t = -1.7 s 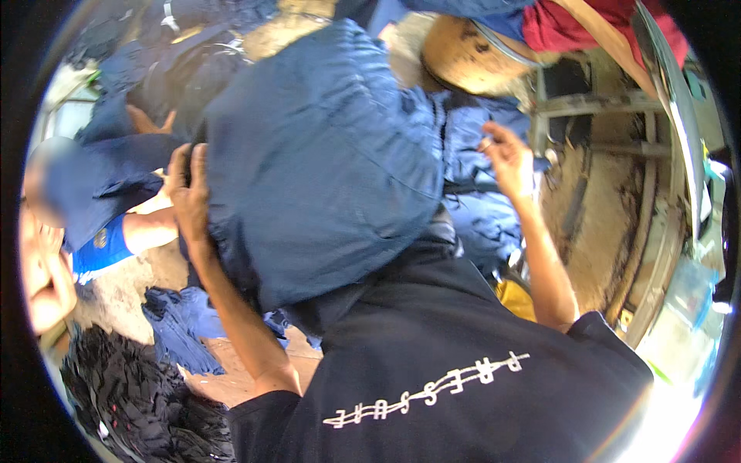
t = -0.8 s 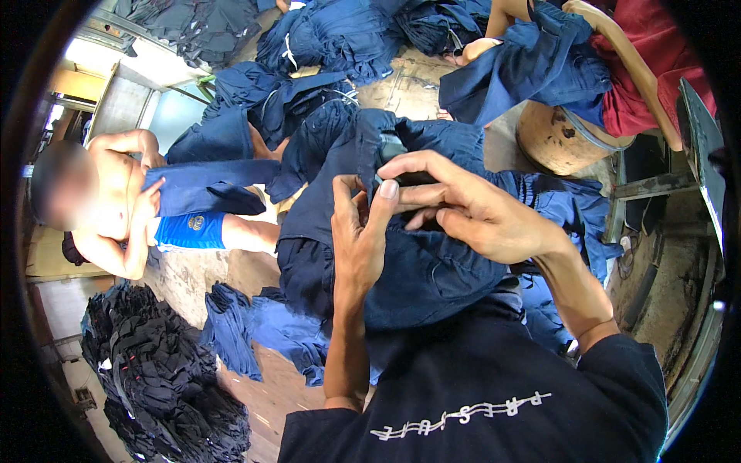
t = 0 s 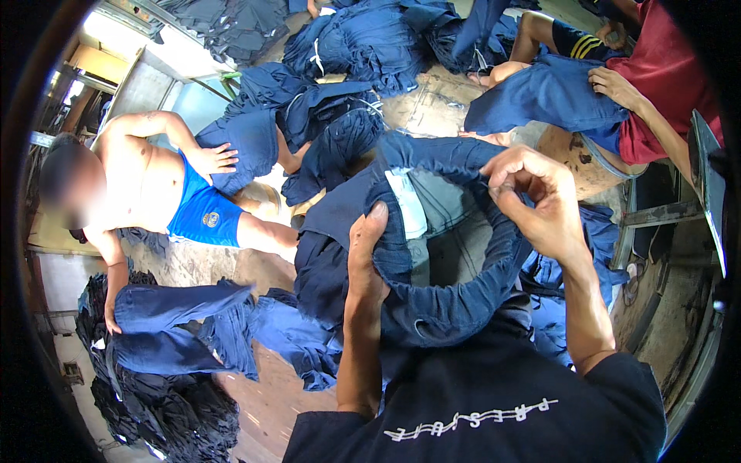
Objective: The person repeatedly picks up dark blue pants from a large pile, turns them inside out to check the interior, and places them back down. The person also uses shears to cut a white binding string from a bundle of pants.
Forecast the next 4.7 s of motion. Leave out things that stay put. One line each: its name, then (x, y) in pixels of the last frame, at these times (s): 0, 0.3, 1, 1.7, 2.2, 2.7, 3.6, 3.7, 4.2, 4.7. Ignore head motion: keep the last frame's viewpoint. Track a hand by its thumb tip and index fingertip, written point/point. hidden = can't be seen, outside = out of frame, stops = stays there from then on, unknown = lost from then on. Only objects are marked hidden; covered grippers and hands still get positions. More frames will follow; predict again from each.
dark blue pants: (440, 249) (448, 261) (413, 268) (419, 274) (461, 246) (530, 248) (561, 328) stops
left hand: (375, 207)/(399, 199) (401, 219)/(419, 211) (343, 239)/(362, 231) (344, 249)/(379, 229) (427, 184)/(444, 187) (397, 205)/(387, 175) (409, 208)/(403, 178) (407, 207)/(401, 177) (421, 202)/(415, 173) (423, 207)/(411, 180)
right hand: (498, 194)/(492, 183) (464, 187)/(450, 159) (438, 185)/(411, 165) (442, 187)/(427, 169) (484, 250)/(469, 206) (686, 261)/(682, 244) (515, 223)/(504, 220) (512, 228)/(503, 227) (516, 288)/(516, 287) (484, 197)/(493, 186)

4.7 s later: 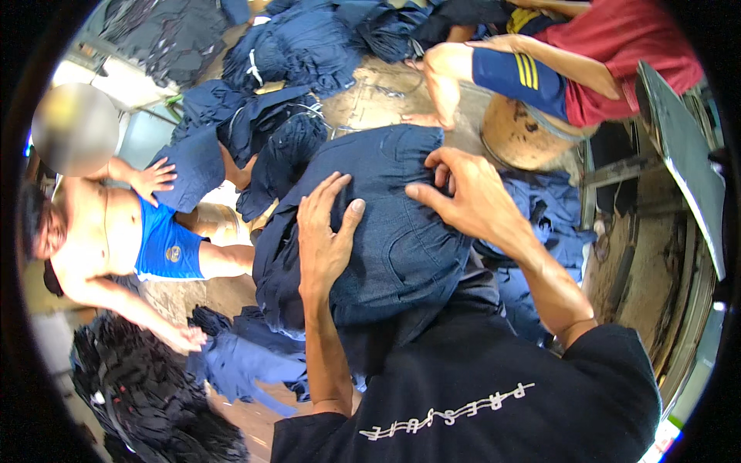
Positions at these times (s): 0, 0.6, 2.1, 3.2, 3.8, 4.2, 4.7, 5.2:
dark blue pants: (394, 220) (373, 250) (341, 241) (523, 255) (594, 328) (527, 297) stops
dark blue pants: hidden hidden hidden (379, 237) (379, 237) (379, 237) (378, 223) (373, 221)
left hand: (362, 204)/(347, 180) (353, 203)/(357, 190) (287, 240)/(289, 238) (304, 169)/(296, 152) (315, 182)/(313, 169) (316, 183)/(312, 169) (323, 190)/(312, 175) (387, 193)/(320, 168)
right hand: (421, 184)/(429, 171) (395, 206)/(361, 193) (379, 239)/(368, 182) (580, 212)/(576, 191) (607, 303)/(616, 301) (501, 282)/(501, 276) (402, 157)/(421, 144) (358, 170)/(340, 123)

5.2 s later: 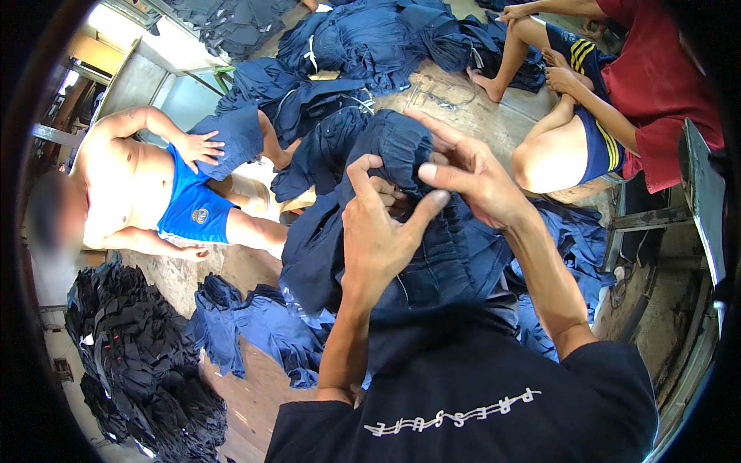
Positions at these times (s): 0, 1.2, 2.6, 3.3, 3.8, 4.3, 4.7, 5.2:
dark blue pants: (423, 226) (388, 255) (506, 234) (612, 341) (551, 346) stops
dark blue pants: hidden hidden (410, 246) (410, 246) (410, 246) (421, 244) (422, 243) (395, 264)
left hand: (442, 201)/(381, 164) (330, 205)/(350, 192) (355, 167)/(355, 153) (348, 175)/(347, 174) (347, 175)/(350, 177) (362, 187)/(357, 181) (354, 189)/(338, 177) (399, 231)/(370, 199)
right hand: (422, 173)/(408, 124) (452, 170)/(432, 144) (604, 243)/(617, 210) (640, 346)/(655, 329) (507, 310)/(509, 299) (481, 182)/(488, 166) (433, 228)/(422, 161) (418, 338)/(383, 291)

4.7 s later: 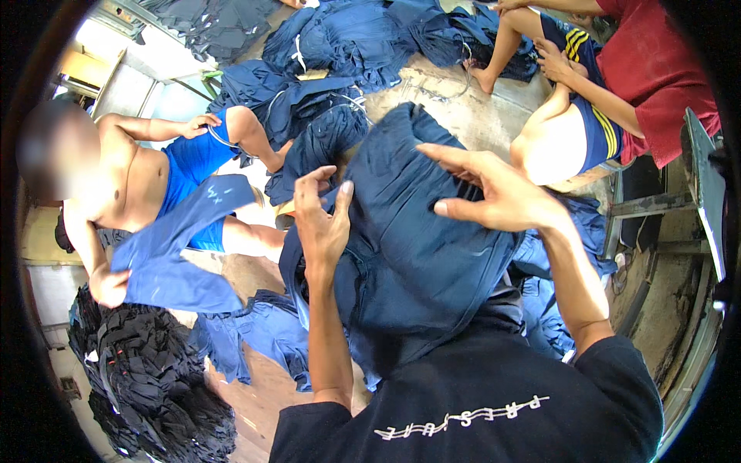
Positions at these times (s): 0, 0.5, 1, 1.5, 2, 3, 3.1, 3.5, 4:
dark blue pants: (423, 237) (396, 260) (408, 255) (396, 247) (398, 257) (402, 269) (454, 239) (619, 256) (655, 275)
left hand: (351, 184)/(333, 172) (402, 224)/(369, 192) (351, 196)/(359, 175) (293, 175)/(314, 157) (307, 175)/(337, 156) (406, 211)/(437, 188) (388, 204)/(423, 177) (358, 189)/(358, 170) (363, 183)/(363, 166)
right hand: (437, 219)/(422, 150) (429, 336)/(388, 288) (487, 215)/(470, 202) (485, 242)/(481, 239) (460, 302)/(454, 300) (486, 256)/(456, 205) (541, 226)/(549, 180) (665, 296)/(671, 292) (661, 266)/(669, 262)

